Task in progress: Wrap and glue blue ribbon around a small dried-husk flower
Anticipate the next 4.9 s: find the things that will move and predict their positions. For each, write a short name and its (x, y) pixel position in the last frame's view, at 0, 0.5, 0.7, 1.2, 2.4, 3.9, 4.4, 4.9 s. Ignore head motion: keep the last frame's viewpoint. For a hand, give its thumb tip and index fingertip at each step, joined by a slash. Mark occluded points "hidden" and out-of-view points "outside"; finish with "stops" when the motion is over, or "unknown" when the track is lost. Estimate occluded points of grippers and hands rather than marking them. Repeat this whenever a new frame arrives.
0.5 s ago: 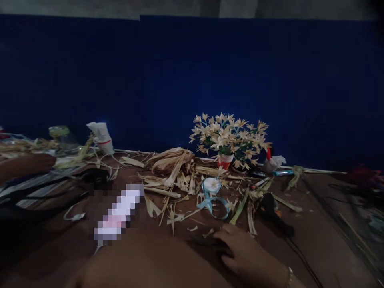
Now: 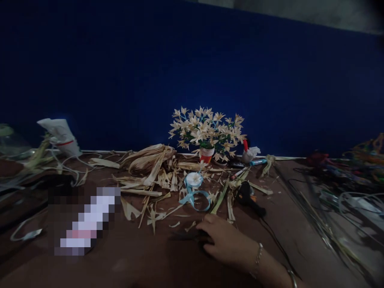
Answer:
small dried-husk flower: (154, 218) (172, 199) (178, 193) (189, 182) (174, 179) (177, 179) stops
right hand: (209, 245)/(198, 234) (208, 210)/(206, 216) (207, 189)/(208, 194) (206, 195)/(204, 197) (205, 194)/(204, 201) (223, 180)/(222, 182) (221, 188)/(220, 189) (218, 183)/(216, 184)

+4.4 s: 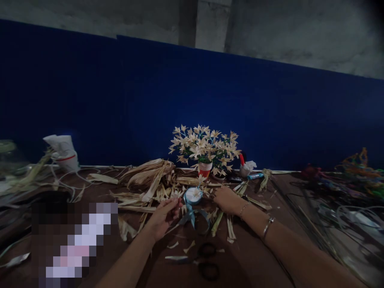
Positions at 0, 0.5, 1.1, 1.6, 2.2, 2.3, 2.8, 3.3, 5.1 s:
small dried-husk flower: (176, 195) (175, 195) (178, 199) (181, 204) (183, 206) (183, 206) (182, 204) (181, 204) (187, 207)
left hand: (180, 201)/(180, 201) (179, 201)/(179, 201) (181, 202)/(183, 203) (183, 205)/(183, 206) (183, 205)/(186, 207) (183, 205)/(186, 206) (183, 205)/(185, 207) (184, 206)/(183, 208) (187, 210)/(187, 208)
right hand: (219, 204)/(218, 205) (216, 198)/(214, 200) (192, 212)/(193, 212) (184, 213)/(186, 216) (185, 214)/(186, 219) (185, 215)/(186, 220) (187, 212)/(188, 218) (187, 213)/(189, 220) (190, 208)/(190, 216)

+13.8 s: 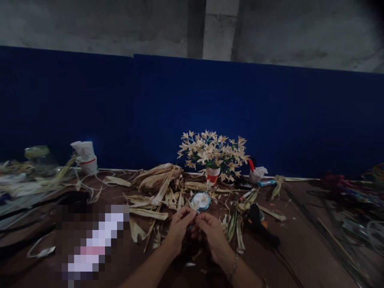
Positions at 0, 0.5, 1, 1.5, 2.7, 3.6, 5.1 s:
left hand: (195, 212)/(195, 217) (196, 212)/(196, 215) (196, 212)/(195, 214) (194, 209)/(194, 212) (201, 220)/(199, 218) stops
right hand: (195, 218)/(196, 223) (195, 217)/(196, 220) (196, 216)/(196, 218) (201, 212)/(200, 214) (204, 211)/(206, 216) (203, 213)/(206, 221) (201, 214)/(204, 221)

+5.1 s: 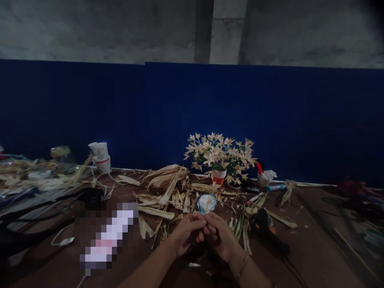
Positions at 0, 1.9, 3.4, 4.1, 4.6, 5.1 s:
left hand: (206, 221)/(204, 224) (199, 211)/(201, 215) (199, 213)/(199, 215) (200, 213)/(199, 216) (200, 214)/(200, 217) (201, 214)/(201, 219)
right hand: (207, 215)/(210, 223) (201, 225)/(202, 225) stops

